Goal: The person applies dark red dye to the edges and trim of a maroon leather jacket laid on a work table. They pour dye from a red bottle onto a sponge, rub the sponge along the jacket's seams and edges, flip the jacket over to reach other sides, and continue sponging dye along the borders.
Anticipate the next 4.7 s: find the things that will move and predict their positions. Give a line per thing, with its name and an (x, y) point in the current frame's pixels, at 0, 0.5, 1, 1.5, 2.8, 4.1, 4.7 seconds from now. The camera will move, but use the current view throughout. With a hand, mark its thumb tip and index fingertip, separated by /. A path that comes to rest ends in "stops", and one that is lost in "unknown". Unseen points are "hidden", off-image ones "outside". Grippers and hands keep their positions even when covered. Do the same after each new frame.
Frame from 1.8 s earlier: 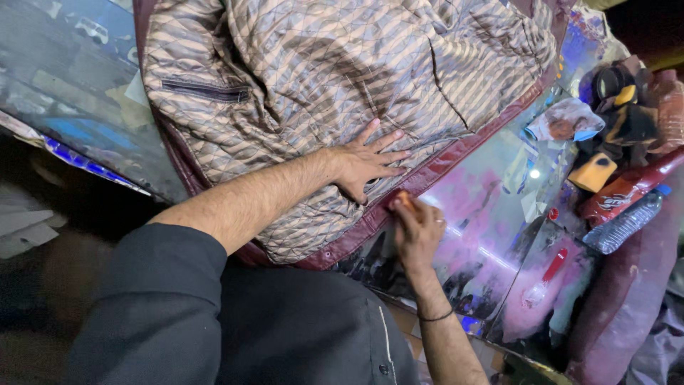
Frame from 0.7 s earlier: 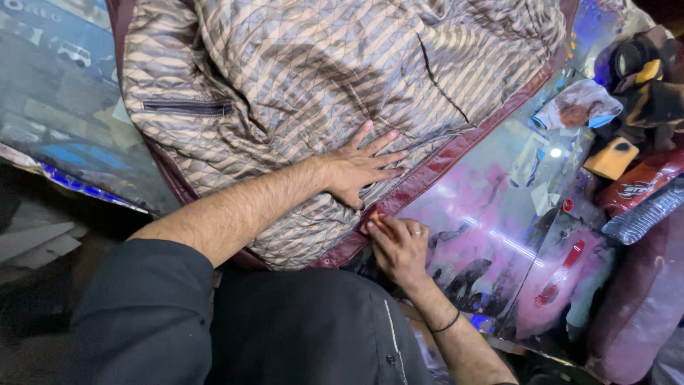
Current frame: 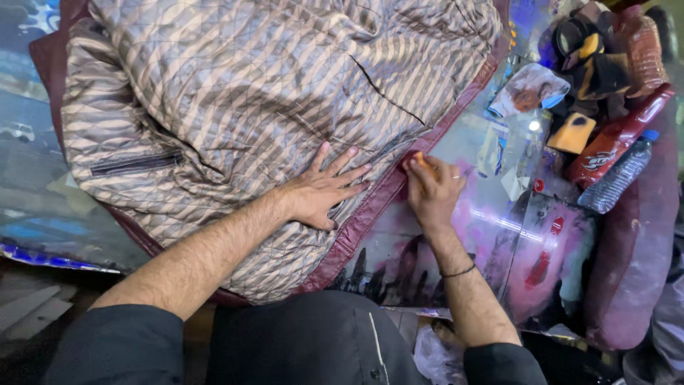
maroon leather jacket: (267, 118) (267, 112) (270, 87) (277, 79) (310, 90) (310, 135) (306, 40)
orange sponge with red dye: (416, 159) (460, 116) (571, 252) (559, 267) stops
left hand: (325, 230)/(361, 188) (328, 233)/(361, 189) (331, 228)/(360, 191) (335, 224)/(359, 194) outside (241, 223)/(271, 220) (18, 40)/(107, 48)
right hand: (404, 178)/(407, 167) (451, 125)/(456, 114) (565, 242)/(594, 253) (522, 109)/(568, 87) (413, 160)/(443, 129) (411, 75)/(404, 110) outside

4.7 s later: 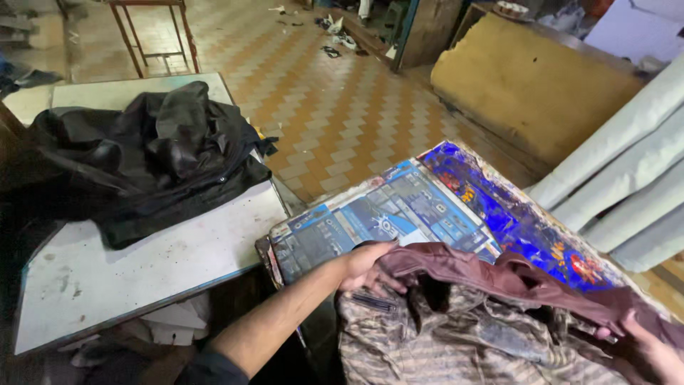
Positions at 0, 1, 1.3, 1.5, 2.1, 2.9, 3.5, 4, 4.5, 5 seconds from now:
maroon leather jacket: (502, 315) (485, 322) (457, 330) (453, 330) (487, 351) (452, 334) (467, 328) (454, 331) (448, 339) (447, 342)
left hand: (394, 244)/(412, 260) outside outside outside outside outside outside outside outside outside
right hand: (627, 303)/(594, 302) outside outside outside outside outside outside outside outside outside

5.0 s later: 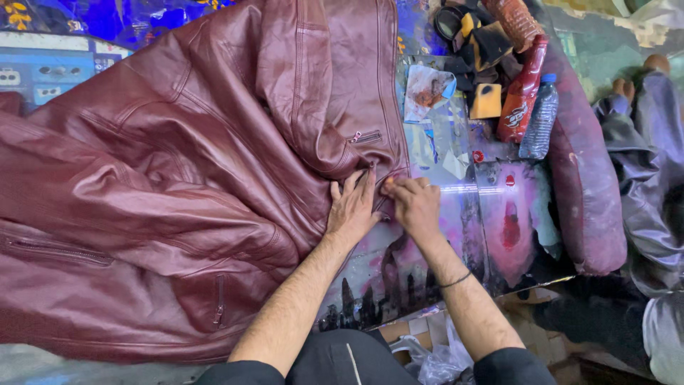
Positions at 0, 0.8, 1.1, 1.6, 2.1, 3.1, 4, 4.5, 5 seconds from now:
maroon leather jacket: (214, 187) (212, 187) (211, 185) (209, 187) (211, 180) (194, 175) (194, 171) (197, 183) (200, 189)
orange sponge with red dye: (389, 185) (409, 176) (403, 170) (420, 168) (406, 168) (368, 194) (397, 175) (396, 185) (364, 216)
left hand: (380, 219)/(373, 168) (381, 220)/(374, 169) (381, 219)/(373, 168) (383, 219)/(372, 167) (373, 207)/(369, 168) (341, 206)/(341, 173) (340, 204)/(342, 174) (335, 232)/(346, 198) (337, 248)/(340, 195)
right hand: (394, 193)/(388, 187) (401, 189)/(400, 181) (401, 177)/(401, 171) (409, 174)/(412, 167) (397, 176)/(397, 168) (368, 201)/(367, 188) (389, 190)/(389, 179) (391, 200)/(390, 190) (362, 229)/(359, 217)

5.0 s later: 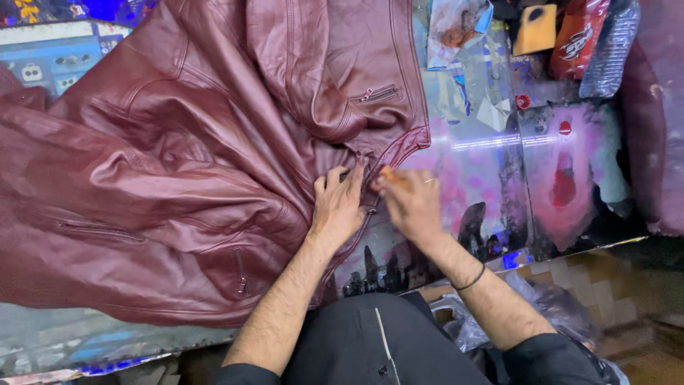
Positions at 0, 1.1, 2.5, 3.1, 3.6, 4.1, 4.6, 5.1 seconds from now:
maroon leather jacket: (224, 160) (225, 159) (214, 157) (248, 123) (256, 124) (219, 163) (218, 170) (220, 143)
orange sponge with red dye: (386, 178) (400, 173) (403, 140) (539, 158) (564, 153) (550, 180) (437, 216) (344, 175)
left hand: (361, 212)/(360, 156) (357, 220)/(352, 169) (340, 240)/(332, 196) (331, 242)/(326, 217) (322, 264)/(323, 251) (315, 286)/(320, 260) (318, 269)/(319, 255) (296, 297)/(301, 275)
right hand: (386, 192)/(382, 179) (393, 198)/(387, 184) (401, 157)/(398, 145) (532, 168)/(547, 152) (553, 157)/(556, 151) (550, 187)/(552, 180) (459, 226)/(449, 197) (364, 176)/(355, 155)

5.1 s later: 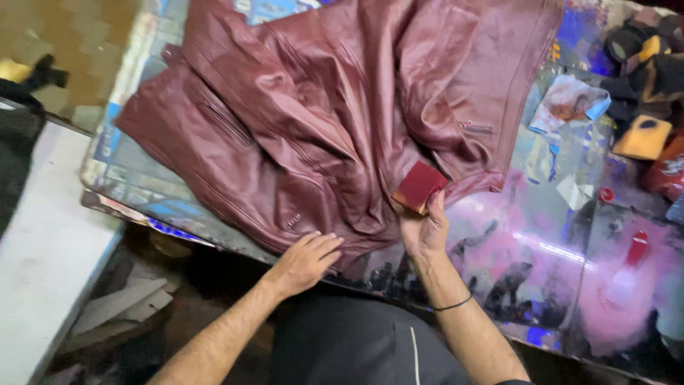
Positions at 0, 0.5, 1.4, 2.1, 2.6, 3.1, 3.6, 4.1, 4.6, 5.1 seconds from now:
maroon leather jacket: (337, 118) (362, 110) (329, 133) (317, 133) (312, 136) (311, 136) (310, 133) (310, 131) (313, 133) (314, 139)
orange sponge with red dye: (419, 187) (406, 182) (479, 230) (432, 218) (409, 225) (428, 211) (436, 202) (448, 200) (427, 209) (389, 234)
left hand: (326, 269)/(340, 253) (331, 283)/(345, 251) (382, 267)/(386, 261) (386, 254)/(394, 208) (390, 255)/(396, 209) (391, 254)/(399, 207) (392, 254)/(399, 206) (393, 254)/(399, 208) (388, 247)/(401, 213) (363, 259)/(380, 219)
right hand: (436, 195)/(435, 176) (420, 188)/(423, 173) (501, 236)/(488, 217) (421, 235)/(417, 222) (414, 233)/(412, 219) (422, 224)/(419, 215) (433, 211)/(433, 202) (438, 216)/(435, 205) (422, 225)/(423, 213) (401, 244)/(397, 230)

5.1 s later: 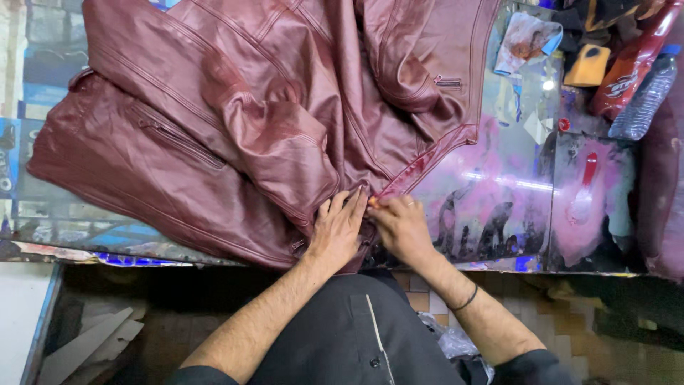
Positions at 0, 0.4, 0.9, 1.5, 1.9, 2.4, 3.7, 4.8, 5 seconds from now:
maroon leather jacket: (273, 118) (272, 119) (274, 122) (281, 122) (285, 119) (285, 120) (298, 107) (310, 109) (296, 106)
orange sponge with red dye: (373, 203) (384, 195) (364, 229) (350, 238) (376, 216) (356, 216) (366, 208) (449, 142) (472, 143)
left hand: (351, 235)/(362, 191) (356, 239)/(362, 190) (344, 254)/(352, 215) (339, 256)/(346, 218) (341, 260)/(346, 219) (335, 260)/(340, 215) (324, 249)/(329, 213) (392, 143)/(375, 136) (401, 115)/(378, 133)
right hand: (387, 211)/(381, 198) (385, 218)/(377, 204) (378, 240)/(367, 227) (359, 248)/(350, 234) (371, 241)/(365, 228) (355, 234)/(352, 219) (365, 223)/(359, 208) (443, 152)/(445, 142) (465, 152)/(467, 143)

